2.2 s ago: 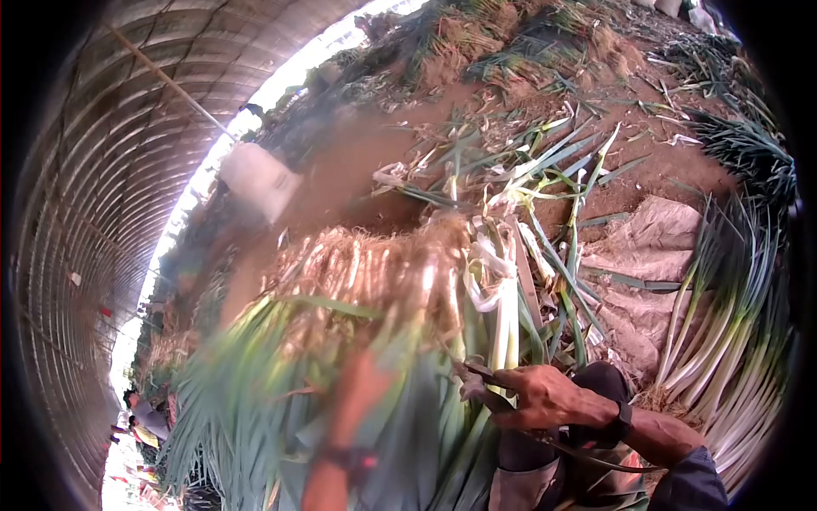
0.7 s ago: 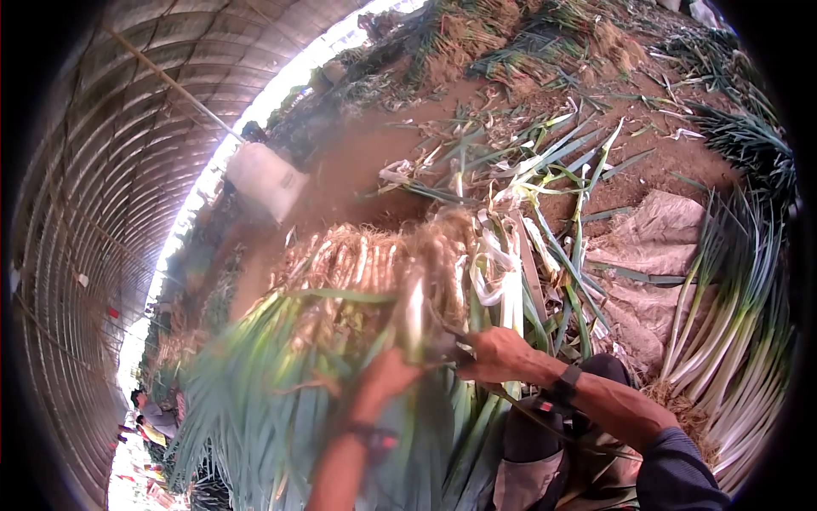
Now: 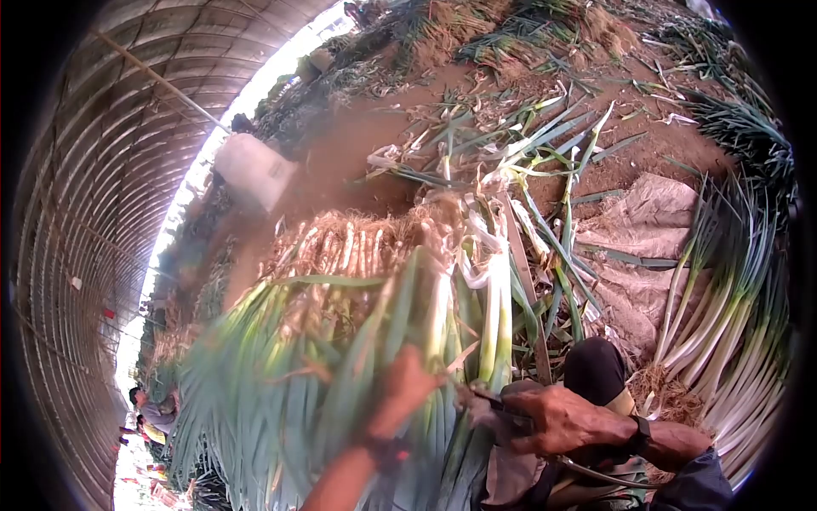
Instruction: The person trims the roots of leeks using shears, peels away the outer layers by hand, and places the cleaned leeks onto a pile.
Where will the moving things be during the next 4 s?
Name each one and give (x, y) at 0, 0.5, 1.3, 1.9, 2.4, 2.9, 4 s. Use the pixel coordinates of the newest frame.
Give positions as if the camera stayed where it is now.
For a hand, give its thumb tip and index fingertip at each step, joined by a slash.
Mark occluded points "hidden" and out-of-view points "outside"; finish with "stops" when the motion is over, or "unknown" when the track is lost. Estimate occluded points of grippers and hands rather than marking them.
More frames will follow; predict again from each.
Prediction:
metal trimming tool with hose: (492, 411) (476, 336) (475, 330) (511, 381) (520, 374) (499, 363) (476, 315)
thick leek with green leaves: (434, 342) (434, 336) (433, 340) (389, 323) (485, 359) (475, 356) (475, 356)
left hand: (449, 378)/(415, 358) (447, 370)/(422, 362) (447, 371)/(426, 363) (408, 337)/(394, 311) (474, 383)/(470, 378) (459, 350)/(451, 336) (472, 340)/(454, 340)
right hand: (510, 445)/(514, 420) (484, 366)/(488, 337) (480, 357)/(475, 333) (526, 428)/(511, 364) (541, 413)/(518, 364) (516, 399)/(527, 365) (483, 337)/(478, 302)

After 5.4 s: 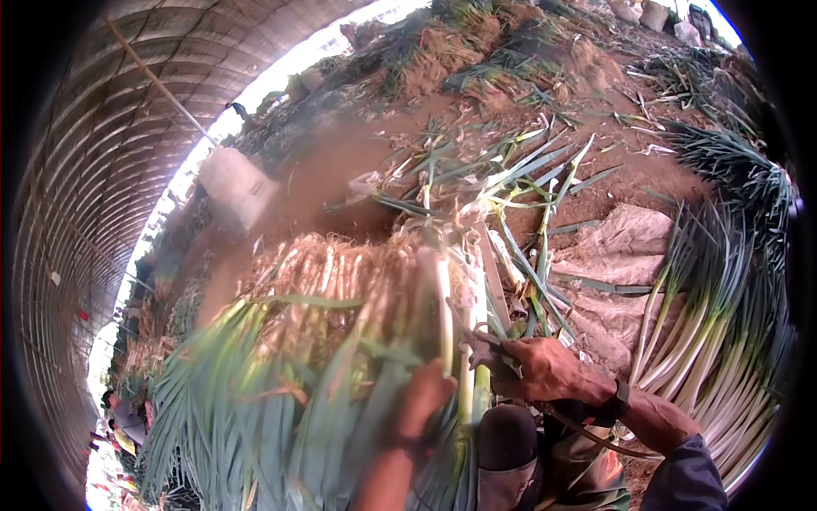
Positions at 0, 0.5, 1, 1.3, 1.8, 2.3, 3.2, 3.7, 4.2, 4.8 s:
metal trimming tool with hose: (489, 354) (472, 375) (453, 380) (448, 357) (437, 324) (458, 346) (468, 379) (454, 386) (446, 340) (431, 308)
left hand: (450, 377)/(441, 371) (438, 383)/(434, 368) (372, 341)/(363, 341) (345, 337)/(332, 327) (421, 369)/(406, 358) (440, 365)/(422, 356) (376, 359)/(370, 357) (360, 342)/(356, 342) (318, 310)/(315, 295) (436, 335)/(416, 328)
right hand: (504, 385)/(508, 359) (492, 405)/(472, 361) (465, 407)/(472, 385) (452, 378)/(461, 361) (429, 338)/(444, 326) (470, 364)/(479, 364) (484, 401)/(467, 363) (468, 393)/(442, 368) (454, 365)/(460, 344) (432, 322)/(441, 321)

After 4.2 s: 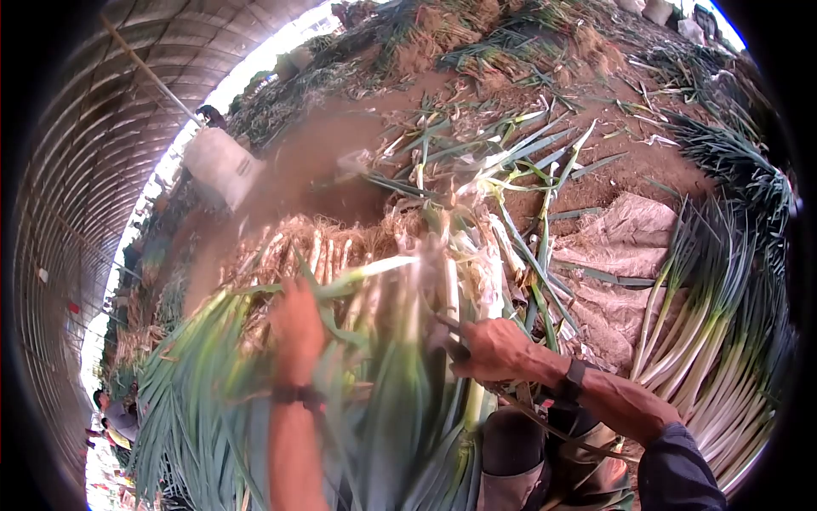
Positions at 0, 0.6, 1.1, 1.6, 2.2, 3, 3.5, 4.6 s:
metal trimming tool with hose: (452, 340) (433, 303) (475, 359) (492, 360) (458, 397) (439, 357) (427, 321) (450, 359)
leek with green leaves: (410, 326) (412, 315) (419, 317) (429, 362) (422, 379) stops
left hand: (305, 306)/(302, 288) (435, 329)/(413, 321) (419, 338)/(403, 317) (429, 375)/(413, 364) (395, 365)/(386, 352) (406, 352)/(385, 343) (407, 346)/(393, 337) (375, 322)/(357, 307)
right hand: (461, 369)/(467, 344) (435, 318)/(444, 317) (488, 388)/(482, 344) (493, 390)/(485, 341) (474, 427)/(480, 399) (452, 385)/(454, 355) (429, 346)/(431, 328) (462, 392)/(456, 352)

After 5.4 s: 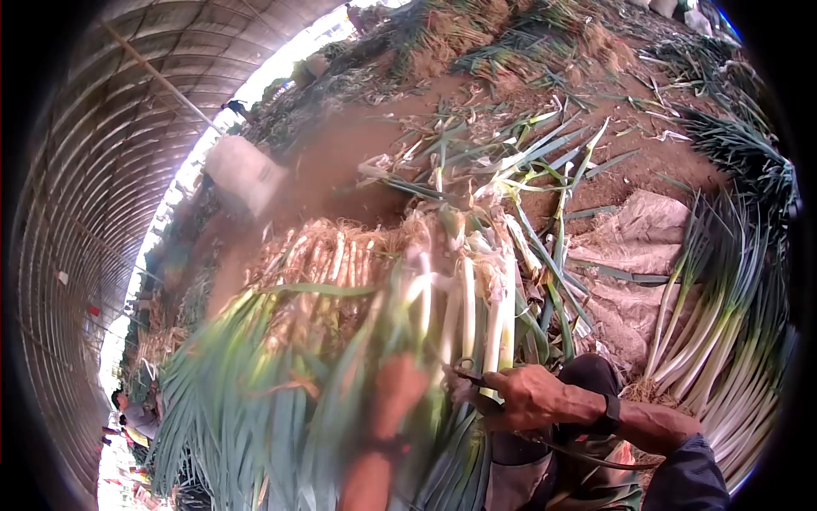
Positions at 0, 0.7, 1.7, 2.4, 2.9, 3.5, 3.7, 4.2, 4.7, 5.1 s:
metal trimming tool with hose: (471, 390) (470, 344) (436, 400) (415, 390) (409, 368) (400, 336) (410, 362) (409, 377) (411, 368) (431, 421)
leek with green leaves: (421, 335) (433, 361) (421, 374) stops
leek with loose outer leaf: hidden hidden (362, 344) (354, 355) (363, 341) (360, 343) (357, 366) (362, 379) (365, 381) (333, 381)
left hand: (435, 367)/(410, 368) (425, 395)/(414, 390) (359, 371)/(349, 355) (291, 322)/(296, 315) (361, 350)/(353, 337) (361, 376)/(354, 369) (365, 401)/(353, 395) (371, 420)/(356, 413) (372, 420)/(360, 414) (339, 404)/(335, 400)
right hand: (487, 420)/(477, 387) (480, 377)/(479, 338) (446, 426)/(448, 397) (424, 417)/(410, 378) (410, 395)/(395, 350) (406, 363)/(398, 343) (411, 389)/(398, 362) (413, 409)/(400, 364) (412, 400)/(407, 371) (446, 456)/(429, 425)

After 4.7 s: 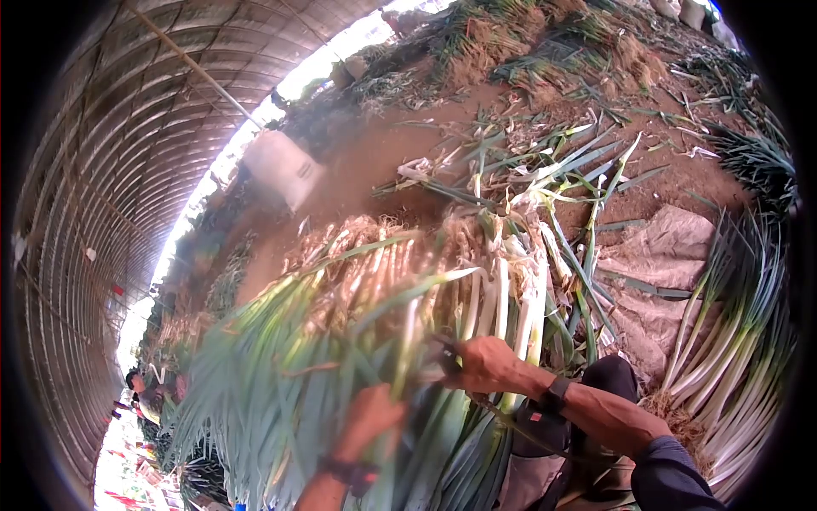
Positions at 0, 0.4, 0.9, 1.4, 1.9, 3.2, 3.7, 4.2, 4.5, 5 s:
metal trimming tool with hose: (444, 356) (462, 405) (542, 365) (553, 369) stops
leek with loose outer leaf: (402, 364) (372, 362) (398, 346) (421, 337) (372, 350) (463, 375) (435, 394) (484, 341) (489, 340) (496, 341)
strip of dry leek skin: hidden hidden (397, 400) (420, 426) (579, 259) hidden hidden hidden hidden hidden
left hand: (403, 403)/(391, 398) (373, 386)/(369, 383) (398, 366)/(399, 355) (428, 348)/(427, 345) (375, 362)/(376, 359) (445, 427)/(449, 429) (438, 429)/(428, 431) (481, 367)/(470, 356) (488, 362)/(479, 346) (496, 354)/(485, 353)
right hand: (445, 383)/(442, 356) (475, 434)/(462, 403) (520, 396)/(524, 344) (435, 459)/(415, 453) (593, 243)/(593, 251) (531, 221)/(530, 228) (559, 235)/(571, 215) (555, 292)/(556, 269) (544, 374)/(546, 341) (575, 361)/(568, 353)

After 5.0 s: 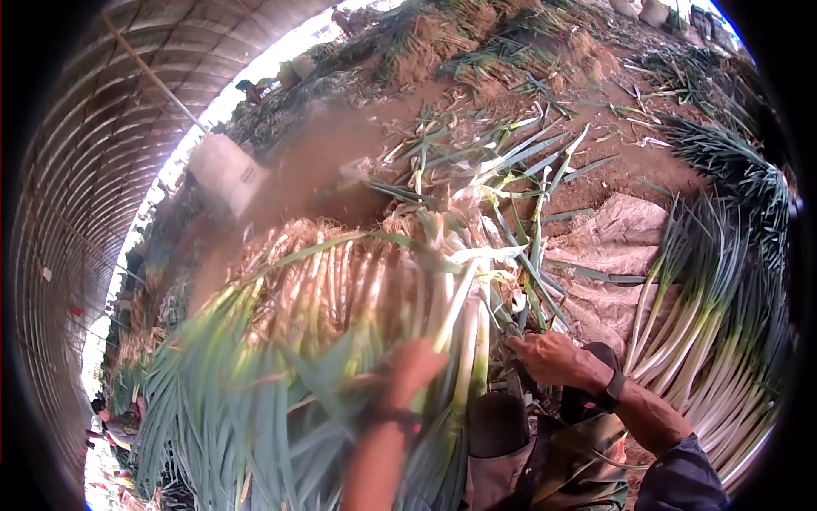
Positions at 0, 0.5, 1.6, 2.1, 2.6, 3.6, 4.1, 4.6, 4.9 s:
leek with loose outer leaf: (440, 342) (445, 332) (444, 373) (453, 398) (425, 446) (457, 444) (454, 390) (518, 327) (623, 247)
bunch of peeled leeks: (419, 326) (425, 322) (430, 358) (455, 372) (416, 432) (455, 418) (441, 391) (510, 334) (610, 251)
left hand: (443, 354)/(432, 354) (455, 343)/(435, 344) (456, 395)/(435, 383) (472, 424)/(441, 414) (429, 485)/(415, 472) (456, 465)/(438, 447) (461, 429)/(435, 415) (436, 461)/(417, 398) (347, 422)/(322, 374)
right hand: (526, 357)/(518, 350) (539, 360)/(524, 349) (518, 363)/(513, 346) (463, 303)/(460, 258) (488, 214)/(488, 223) (503, 243)/(501, 242) (457, 391)/(437, 380) (531, 281)/(546, 286) (658, 240)/(662, 230)

